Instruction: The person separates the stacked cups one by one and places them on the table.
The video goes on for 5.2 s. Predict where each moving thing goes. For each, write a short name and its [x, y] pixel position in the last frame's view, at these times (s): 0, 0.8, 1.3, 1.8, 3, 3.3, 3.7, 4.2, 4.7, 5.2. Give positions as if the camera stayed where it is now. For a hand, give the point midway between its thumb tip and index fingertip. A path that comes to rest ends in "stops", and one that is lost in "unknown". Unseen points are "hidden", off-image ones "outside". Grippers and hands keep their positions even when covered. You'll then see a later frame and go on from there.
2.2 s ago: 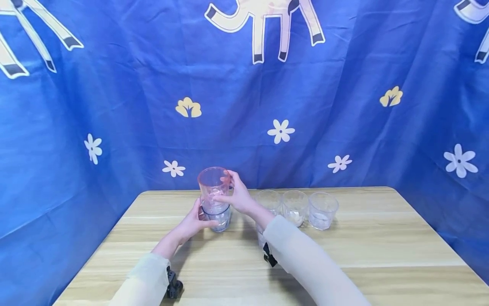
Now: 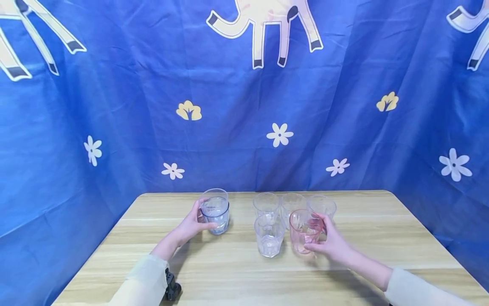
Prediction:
clear colorless cup: [215, 205] [215, 205] [215, 205] [215, 205] [215, 205] [215, 205] [215, 205] [216, 204] [216, 203] [217, 190]
right hand: [297, 230] [292, 234] [290, 211] [243, 190] [207, 200] [205, 200] [204, 201] [205, 201] [205, 200] [208, 184]

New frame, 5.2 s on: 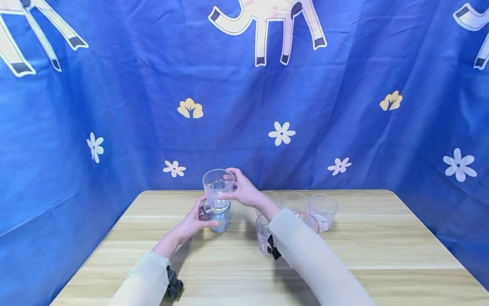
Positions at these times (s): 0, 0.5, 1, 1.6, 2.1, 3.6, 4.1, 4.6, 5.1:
clear colorless cup: [219, 189] [230, 179] [252, 176] [314, 189] [347, 210] [335, 237] stops
blue transparent cup: [219, 218] [218, 215] [217, 214] [218, 214] [218, 214] [218, 214] [210, 214] [217, 215] [245, 241]
left hand: [200, 209] [200, 210] [200, 210] [201, 210] [200, 209] [200, 210] [192, 209] [198, 215] [228, 240]
right hand: [210, 183] [221, 173] [244, 172] [307, 185] [341, 207] [328, 234] stops

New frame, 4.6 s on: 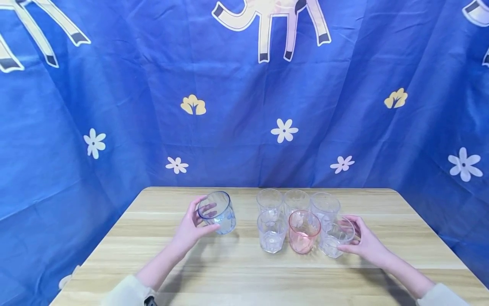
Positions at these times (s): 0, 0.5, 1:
blue transparent cup: [219, 212] [246, 239] [270, 264]
left hand: [199, 212] [229, 237] [253, 260]

